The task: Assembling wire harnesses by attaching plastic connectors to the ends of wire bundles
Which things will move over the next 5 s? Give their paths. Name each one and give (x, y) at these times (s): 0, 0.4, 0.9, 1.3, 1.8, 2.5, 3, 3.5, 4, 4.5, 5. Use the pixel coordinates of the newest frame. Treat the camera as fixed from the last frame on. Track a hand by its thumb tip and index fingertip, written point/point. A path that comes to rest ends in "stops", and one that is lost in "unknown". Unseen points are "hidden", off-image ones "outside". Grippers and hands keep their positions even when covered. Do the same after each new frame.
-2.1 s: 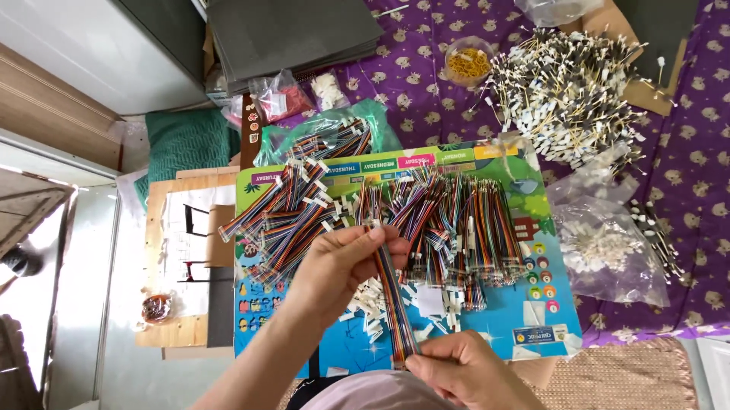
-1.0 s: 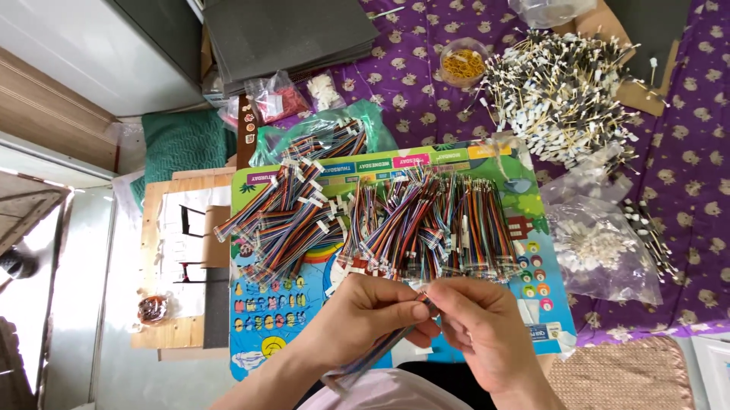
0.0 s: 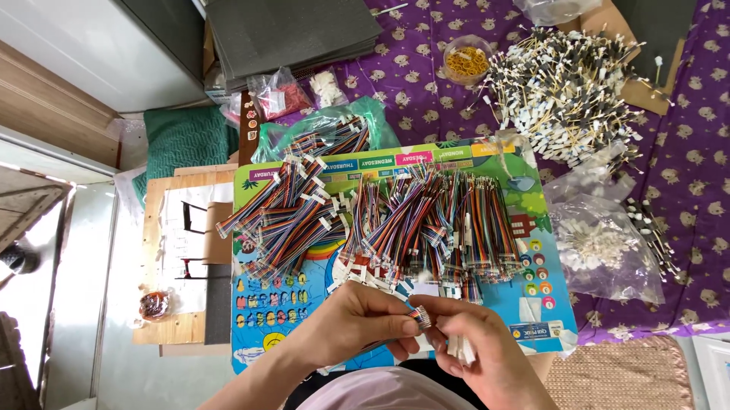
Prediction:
multicolored ribbon wire bundle: (374, 343) (373, 354) (370, 351) (356, 355) (354, 351) (355, 337) (360, 329) (365, 319) (360, 304) (358, 315) (315, 214)
handful of white plastic connectors: (460, 346) (460, 340) (452, 364) (466, 362) (467, 361) (467, 332) (462, 331) (456, 324) (456, 327) stops
white plastic connector: hidden (438, 315) (423, 327) (429, 336) (427, 335) (426, 331) (423, 327) (419, 316) (421, 313) (421, 314) (357, 222)
left hand: (417, 326)/(420, 339) (420, 342)/(420, 354) (416, 345)/(418, 356) (411, 348)/(410, 358) (414, 349)/(411, 359) (414, 339)/(405, 351) (406, 331)/(397, 350) (405, 319)/(384, 341) (408, 318)/(394, 305) (410, 322)/(399, 316) (408, 291)/(387, 274)
right hand: (444, 328)/(410, 303) (442, 320)/(433, 314) (421, 329)/(408, 322) (433, 336)/(427, 326) (430, 336)/(435, 331) (425, 335)/(433, 336) (423, 334)/(427, 329) (424, 320)/(423, 317) (424, 314)/(422, 311) (421, 315)/(421, 313) (443, 295)/(429, 294)

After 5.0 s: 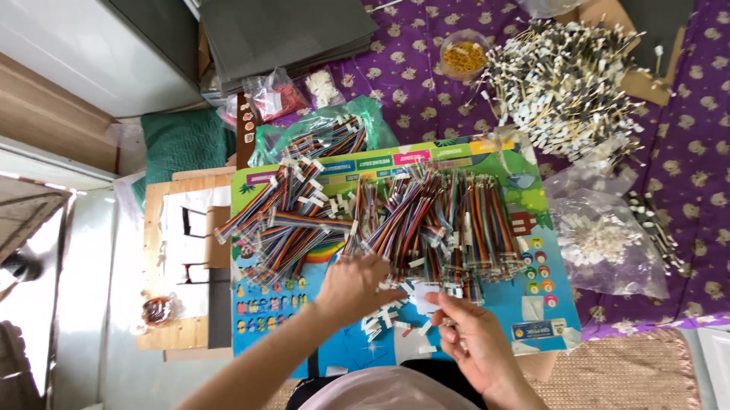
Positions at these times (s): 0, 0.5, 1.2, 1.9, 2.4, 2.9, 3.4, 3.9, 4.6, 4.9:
multicolored ribbon wire bundle: hidden (399, 229) (422, 260) (414, 253) (408, 259) (398, 288) (401, 343) (398, 342) (391, 344) (388, 336)
handful of white plastic connectors: (456, 336) (442, 331) hidden hidden hidden hidden hidden hidden hidden hidden
left hand: (406, 295)/(384, 277) (387, 261)/(371, 280) (433, 312)/(440, 311) (430, 310)/(429, 324) (415, 271)/(426, 288) (389, 227)/(405, 226) (438, 311)/(442, 319) (433, 310)/(435, 317) (434, 309)/(437, 318) (429, 298)/(433, 308)
right hand: (442, 299)/(427, 298) (424, 292)/(407, 293) (428, 331)/(431, 344) (428, 325)/(428, 337) (420, 326)/(416, 340) (412, 347)/(435, 376) (455, 282)/(430, 287) (441, 280)/(428, 294) (439, 283)/(418, 290) (450, 271)/(421, 276)

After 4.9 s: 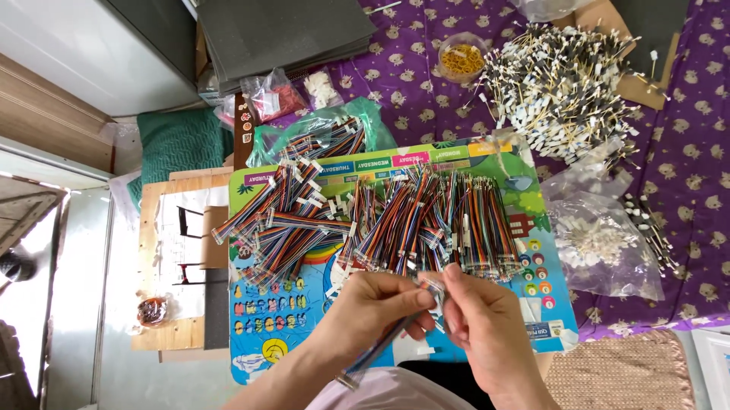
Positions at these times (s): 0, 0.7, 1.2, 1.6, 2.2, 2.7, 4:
multicolored ribbon wire bundle: (389, 336) (370, 352) (356, 355) (350, 345) (348, 340) (351, 341) (348, 349)
handful of white plastic connectors: hidden (464, 355) (467, 360) (470, 356) (474, 360) (477, 366) (475, 372)
white plastic connector: hidden (429, 324) (425, 330) (428, 329) (427, 333) (431, 341) (427, 343)
left hand: (429, 299)/(434, 309) (424, 354)/(424, 363) (416, 347)/(415, 358) (411, 340)/(409, 352) (412, 342)/(403, 354) (411, 349)/(402, 361) (412, 352)/(399, 365)
right hand: (451, 271)/(421, 277) (433, 325)/(426, 311) (430, 333)/(424, 325) (434, 329)/(429, 324) (433, 333)/(430, 330) (436, 340)/(432, 337) (433, 346)/(427, 339)

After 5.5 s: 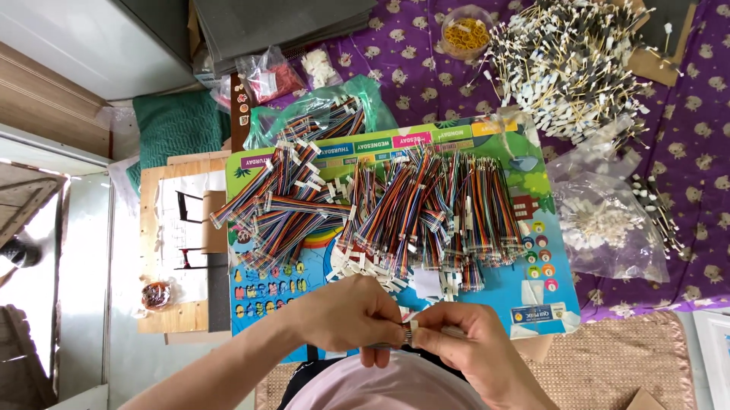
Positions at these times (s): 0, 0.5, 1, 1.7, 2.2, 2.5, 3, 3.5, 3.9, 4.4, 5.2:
multicolored ribbon wire bundle: (351, 338) (360, 326) (365, 327) (369, 329) (365, 336) (364, 330) (360, 314) (357, 304) (357, 303) (356, 305) (311, 213)
handful of white plastic connectors: hidden hidden (472, 348) (478, 350) hidden hidden hidden (469, 345) hidden hidden (450, 331)
white plastic connector: (413, 333) (421, 317) (424, 320) (429, 321) (421, 318) (419, 315) (430, 302) (430, 300) (430, 301) (424, 301) (343, 183)
left hand: (404, 338)/(383, 359) (406, 322)/(392, 336) (408, 336)/(387, 335) (407, 321)/(394, 337) (412, 323)/(400, 342) (402, 323)/(387, 336) (422, 341)/(419, 316) (411, 318)/(405, 318) (408, 314)/(402, 317) (406, 311)/(414, 309) (376, 254)/(365, 267)
right hand: (409, 334)/(413, 336) (424, 320)/(419, 312) (430, 319)/(424, 310) (432, 319)/(425, 318) (425, 319)/(421, 309) (420, 317)/(415, 312) (434, 298)/(437, 295) (432, 295)/(436, 295) (432, 297)/(432, 298) (426, 300)/(425, 299) (423, 287)/(408, 286)

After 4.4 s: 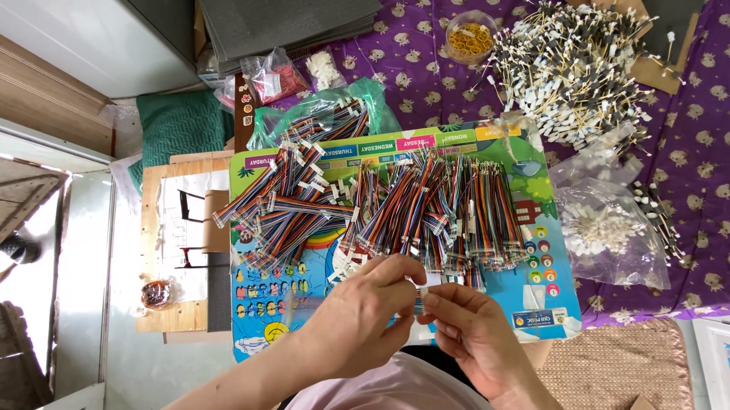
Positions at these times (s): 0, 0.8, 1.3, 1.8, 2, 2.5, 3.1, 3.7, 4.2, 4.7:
multicolored ribbon wire bundle: (357, 302) (312, 209) stops
multicolored ribbon wire bundle: hidden (389, 204) (402, 241) (395, 256) (420, 248) (417, 256) (392, 338) (382, 337) (372, 354) (365, 356)
handful of white plastic connectors: hidden (450, 330) (446, 350) (452, 355) (458, 366) hidden hidden (469, 334) (452, 331) (453, 337)
white plastic connector: (424, 300) (345, 180) stops
left hand: (408, 309)/(416, 307) (377, 252)/(366, 265) (410, 296)/(409, 315) (416, 284)/(413, 296) (431, 295)/(416, 297) (430, 271)/(433, 286) (443, 296)/(436, 313) (428, 297)/(427, 307) (420, 334)/(424, 346) (416, 335)/(417, 346)
right hand: (426, 299)/(425, 297) (424, 285)/(408, 284) (409, 305)/(407, 320) (424, 308)/(408, 319) (420, 316)/(421, 339) (419, 323)/(402, 341) (439, 275)/(427, 281) (453, 272)/(418, 275) (430, 300)/(421, 296) (432, 307)/(426, 287)

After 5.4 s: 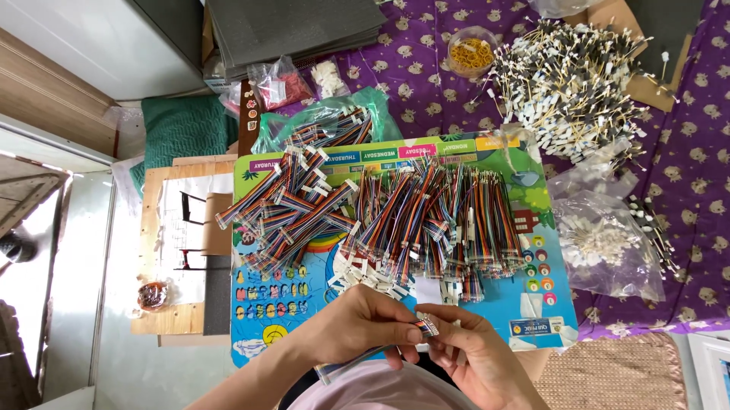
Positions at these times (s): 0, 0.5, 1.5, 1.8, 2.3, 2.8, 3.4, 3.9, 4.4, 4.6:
multicolored ribbon wire bundle: (371, 352) (350, 344) (347, 332) (348, 340) (353, 333) (357, 324) (360, 319) (311, 219) (317, 204) (317, 204)
multicolored ribbon wire bundle: hidden hidden hidden hidden hidden hidden hidden hidden (404, 223) (409, 256)
white plastic connector: (422, 317) (428, 329) (427, 326) (422, 327) (428, 317) (424, 315) (416, 315) (383, 250) (355, 196) (355, 196)
left hand: (422, 336)/(421, 347) (410, 341)/(408, 352) (413, 335)/(400, 347) (407, 337)/(396, 351) (415, 323)/(413, 341) (417, 322)/(402, 342) (398, 310)/(387, 336) (354, 218)/(356, 195) (393, 259)/(370, 275) (394, 258)/(410, 268)
right hand: (433, 324)/(421, 307) (434, 332)/(431, 322) (430, 328)/(428, 321) (421, 328)/(422, 328) (433, 320)/(428, 310) (428, 320)/(426, 310) (417, 321)/(414, 312) (452, 278)/(438, 286) (415, 268)/(394, 273) (426, 288)/(413, 295)

